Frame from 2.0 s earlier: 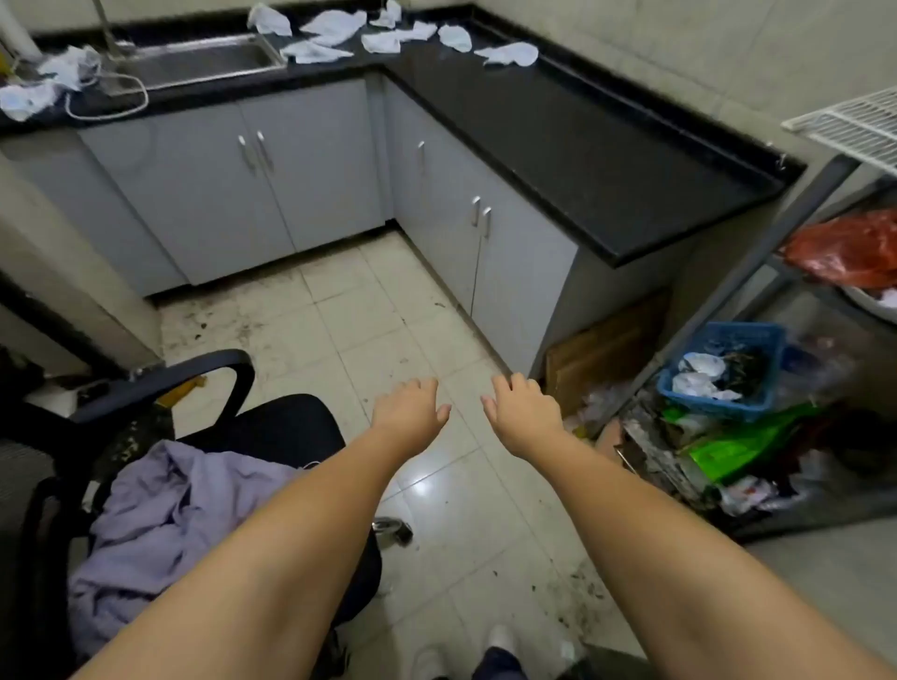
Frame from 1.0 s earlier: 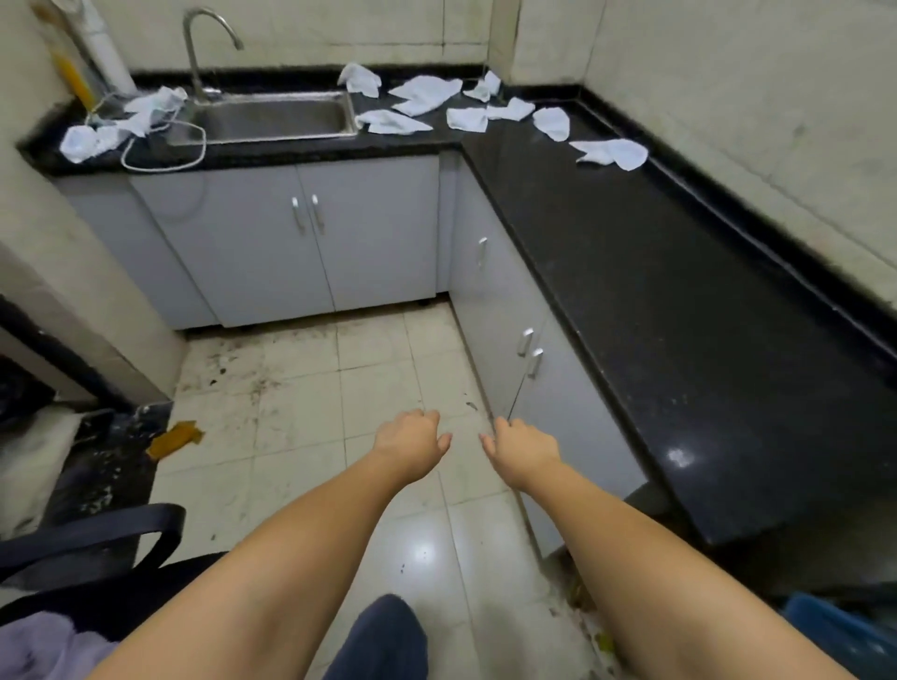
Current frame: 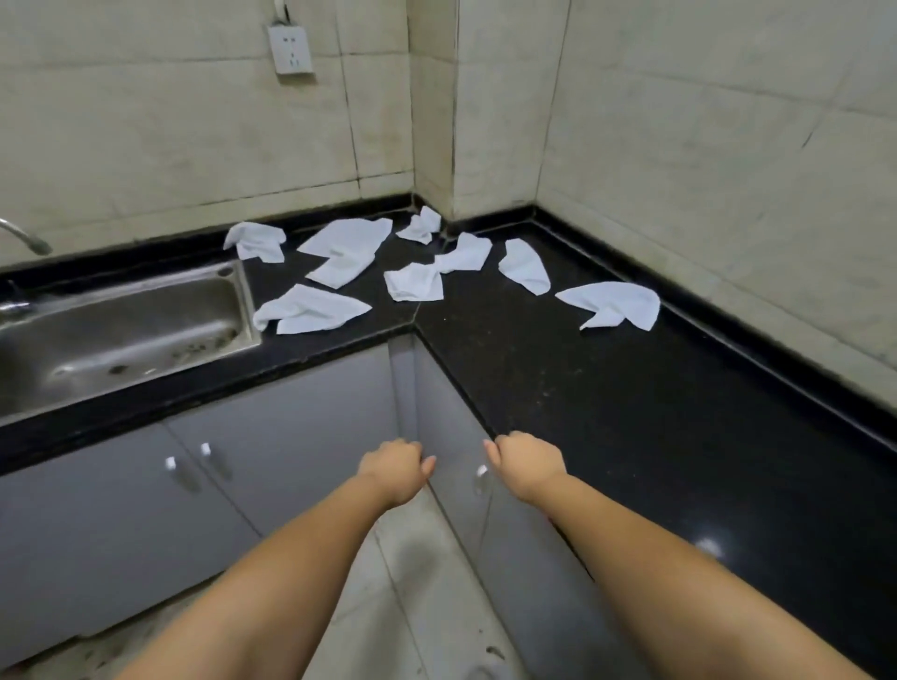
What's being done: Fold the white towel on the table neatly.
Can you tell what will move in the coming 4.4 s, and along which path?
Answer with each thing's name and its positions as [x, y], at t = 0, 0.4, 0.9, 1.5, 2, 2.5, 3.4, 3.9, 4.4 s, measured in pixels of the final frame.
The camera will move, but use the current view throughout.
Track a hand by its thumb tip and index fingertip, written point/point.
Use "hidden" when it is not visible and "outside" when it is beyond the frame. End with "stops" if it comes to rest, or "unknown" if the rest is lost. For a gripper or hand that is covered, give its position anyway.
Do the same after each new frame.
small white towel: [614, 303] [614, 303] [614, 303] [615, 294] [596, 294] [561, 338] [558, 351] [552, 339] [562, 331]
left hand: [430, 453]/[413, 463] [490, 345]/[477, 351] [564, 299]/[569, 301] [569, 280]/[569, 282] [560, 250]/[564, 254] [524, 306]/[521, 310] [532, 308]/[535, 308] [505, 311]/[502, 313] [565, 291]/[563, 296]
right hand: [486, 437]/[499, 453] [542, 346]/[548, 366] [582, 319]/[593, 326] [632, 313]/[636, 308] [631, 300]/[629, 296] [603, 356]/[603, 361] [607, 333]/[617, 328] [489, 339]/[502, 336] [563, 322]/[559, 324]

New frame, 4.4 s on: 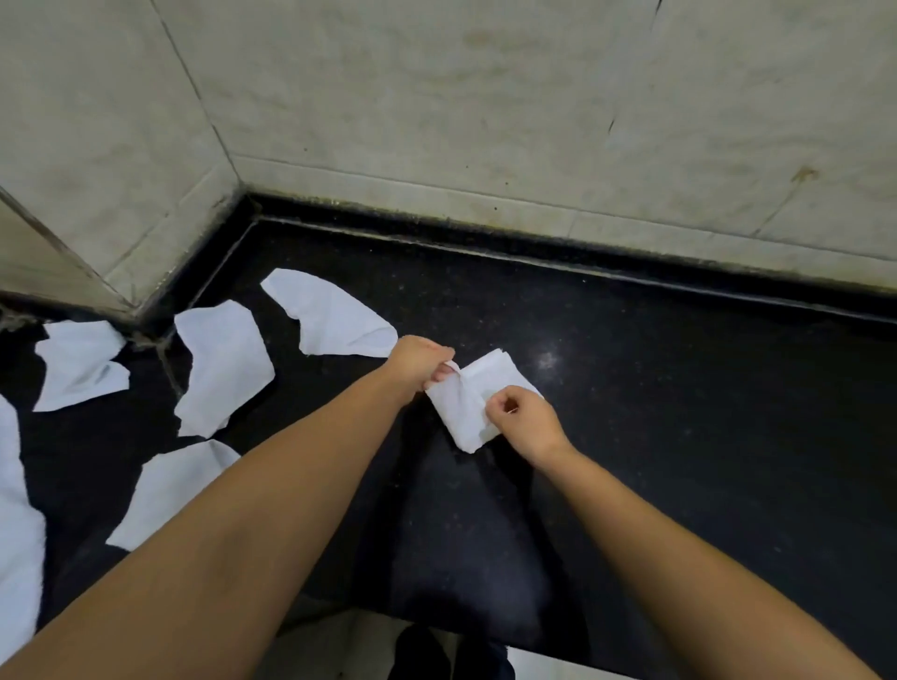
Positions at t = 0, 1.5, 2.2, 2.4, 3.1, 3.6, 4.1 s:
small white towel: [476, 398] [502, 376] [732, 612] outside outside outside outside
left hand: [450, 351]/[450, 357] [468, 360]/[468, 361] [734, 553]/[716, 563] outside outside outside outside
right hand: [493, 407]/[493, 415] [526, 370]/[527, 361] [845, 656]/[799, 635] outside outside unknown

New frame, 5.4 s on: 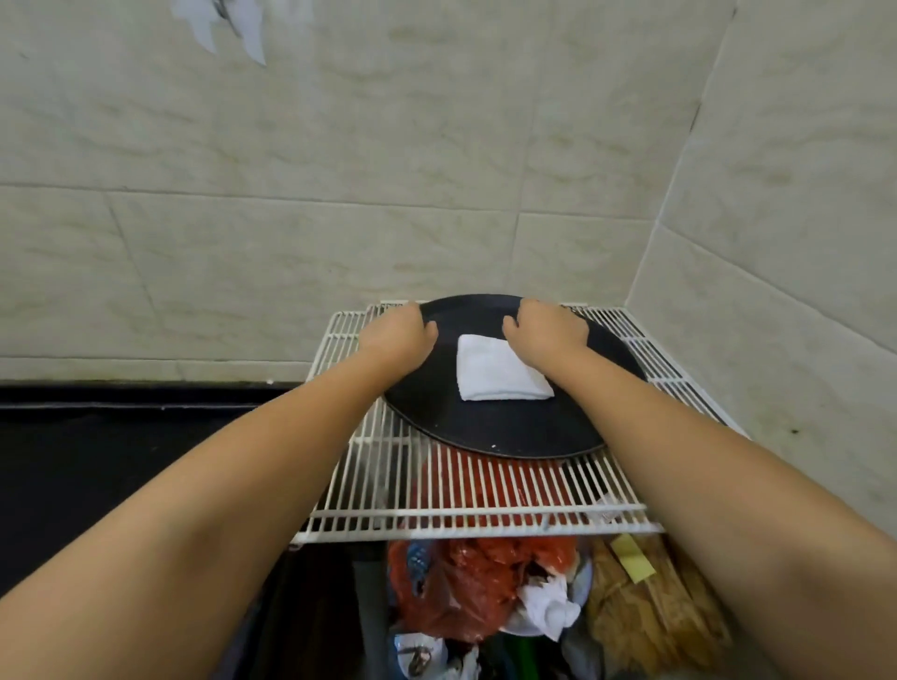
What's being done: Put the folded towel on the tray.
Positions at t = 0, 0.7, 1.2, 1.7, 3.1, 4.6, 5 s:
left hand: [429, 319]/[412, 323] outside outside outside outside outside outside
right hand: [510, 312]/[526, 316] outside outside outside outside outside outside

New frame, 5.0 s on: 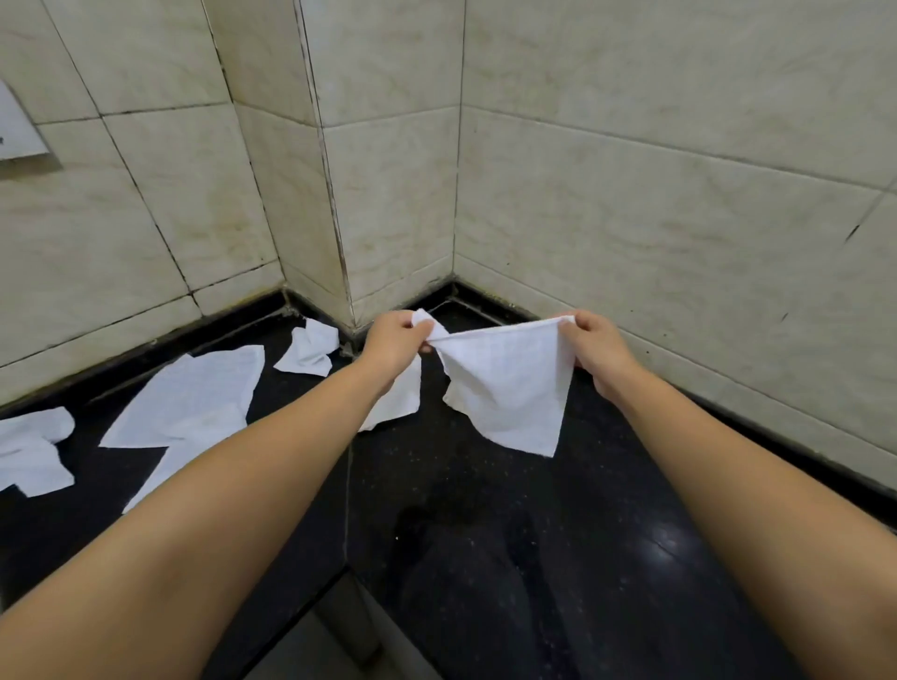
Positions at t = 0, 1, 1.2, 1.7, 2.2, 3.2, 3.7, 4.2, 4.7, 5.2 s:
small white towel: [510, 380] [492, 488] [490, 477] [485, 482] [468, 483] [511, 470] [503, 475] [573, 492] outside hidden
left hand: [427, 324]/[436, 336] [417, 489]/[413, 501] [416, 454]/[413, 466] [420, 462]/[419, 458] [395, 485]/[395, 489] [497, 426]/[497, 427] [479, 467]/[475, 475] [566, 456]/[567, 469] outside unknown
right hand: [563, 322]/[545, 327] [563, 484]/[556, 489] [555, 446]/[552, 453] [483, 474]/[479, 468] [422, 533]/[421, 522] [550, 458]/[552, 449] [519, 467]/[527, 465] [610, 489]/[597, 478] outside unknown

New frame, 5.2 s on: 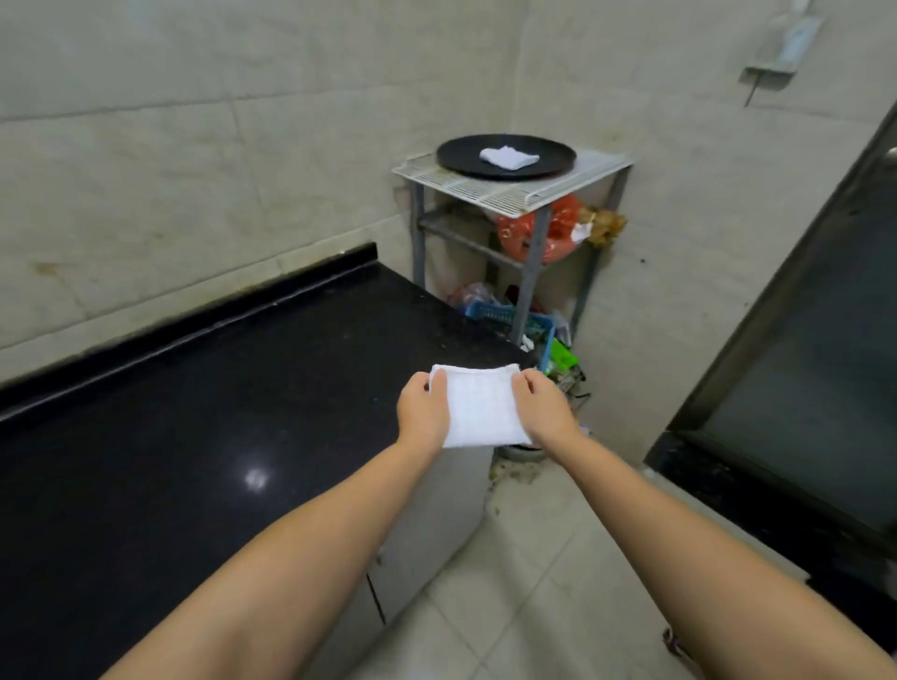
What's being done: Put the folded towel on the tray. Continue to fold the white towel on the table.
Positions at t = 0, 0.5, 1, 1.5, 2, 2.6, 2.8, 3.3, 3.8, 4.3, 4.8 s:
small white towel: [481, 407] [542, 256] [546, 143] [522, 136] [520, 147] [537, 137] hidden hidden hidden hidden hidden
left hand: [439, 370]/[441, 395] [509, 226]/[516, 242] [515, 125]/[520, 140] [483, 140]/[491, 154] [481, 152]/[468, 154] [406, 179]/[393, 185] [351, 286]/[336, 300] [260, 650]/outside outside outside outside
right hand: [519, 372]/[519, 394] [570, 236]/[569, 249] [560, 130]/[560, 145] [511, 135]/[517, 144] [509, 143]/[508, 149] [423, 162]/[408, 153] [370, 257]/[352, 251] [284, 508]/[266, 508] [27, 598]/[16, 596] outside outside

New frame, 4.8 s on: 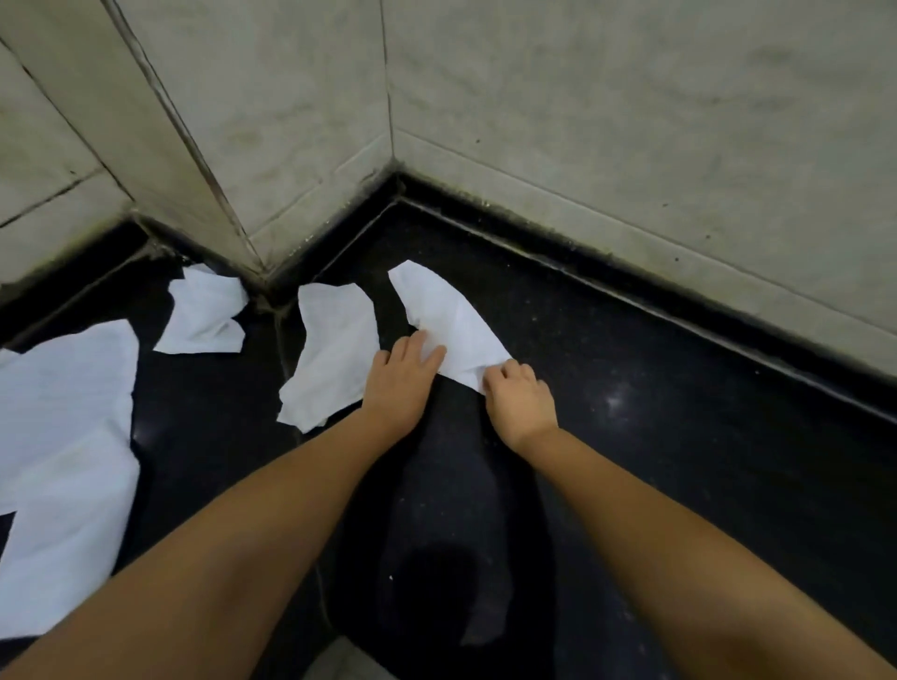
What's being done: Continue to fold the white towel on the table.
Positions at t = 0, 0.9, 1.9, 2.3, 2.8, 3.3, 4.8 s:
small white towel: [448, 325] [465, 349] [613, 485] [595, 621] [572, 578] [586, 596] [613, 562]
left hand: [420, 377]/[439, 336] [429, 355]/[425, 353] [483, 457]/[507, 465] [493, 650]/[504, 649] [462, 555]/[462, 559] [467, 576]/[471, 573] [577, 503]/[558, 502]
right hand: [494, 387]/[489, 375] [550, 366]/[548, 368] [781, 433]/[773, 434] [709, 606]/[706, 616] [653, 512]/[659, 525] outside/[494, 665] [659, 526]/[658, 514]

